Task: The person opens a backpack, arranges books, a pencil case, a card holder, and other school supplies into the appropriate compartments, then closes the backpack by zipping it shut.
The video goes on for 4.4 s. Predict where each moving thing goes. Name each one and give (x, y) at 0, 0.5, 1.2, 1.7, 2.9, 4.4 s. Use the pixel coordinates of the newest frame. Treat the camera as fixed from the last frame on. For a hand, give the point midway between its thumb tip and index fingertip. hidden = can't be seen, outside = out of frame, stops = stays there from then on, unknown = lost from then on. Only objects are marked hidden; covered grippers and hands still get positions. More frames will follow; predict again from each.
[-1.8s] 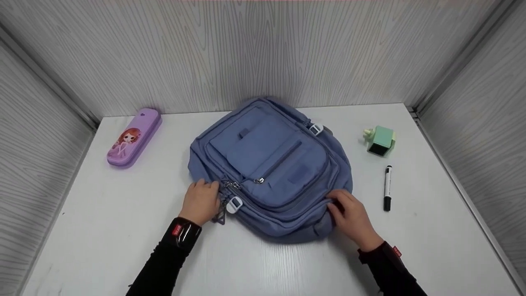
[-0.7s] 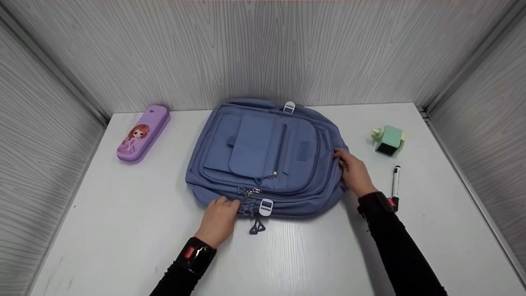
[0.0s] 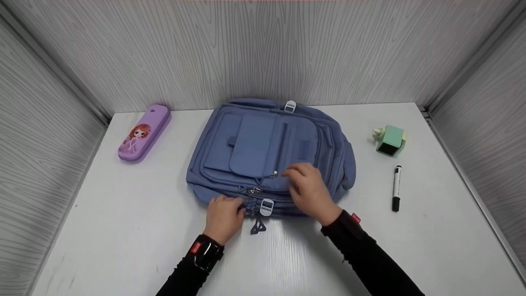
left hand: (241, 202) (247, 202) (238, 187) (236, 191) (236, 192) (308, 205)
right hand: (284, 174) (249, 204) (256, 197) (294, 201) (342, 169) (345, 172)

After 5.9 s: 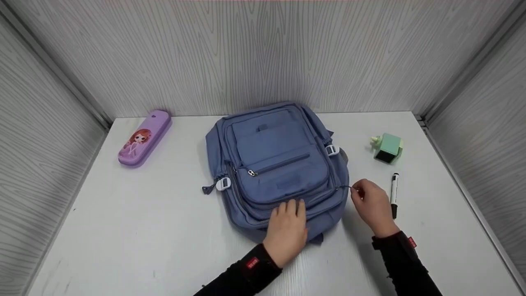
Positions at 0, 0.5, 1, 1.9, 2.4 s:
left hand: (299, 208) (306, 207) (295, 217) (285, 223) (282, 220)
right hand: (350, 185) (349, 185) (342, 178) (334, 140) (317, 166)

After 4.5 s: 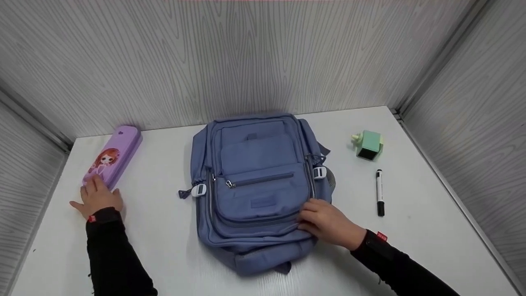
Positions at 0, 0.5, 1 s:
purple cartoon pencil case: (113, 159) (117, 164) (115, 170)
left hand: (104, 180) (104, 182) (106, 192)

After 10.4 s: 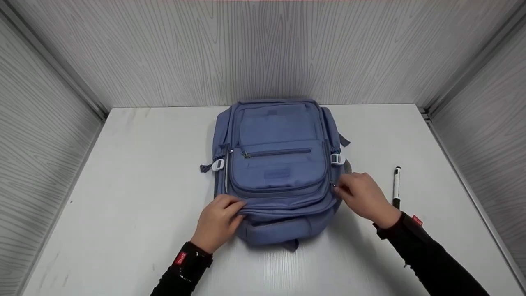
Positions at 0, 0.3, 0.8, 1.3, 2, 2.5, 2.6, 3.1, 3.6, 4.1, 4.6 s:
left hand: (241, 205) (242, 204) (242, 204) (243, 206) (280, 215) (263, 213) (257, 213) (210, 204) (210, 174) (210, 150) (211, 139)
right hand: (334, 187) (323, 201) (278, 214) (278, 211) (284, 205) (288, 203) (288, 203) (290, 202) (292, 202) stops

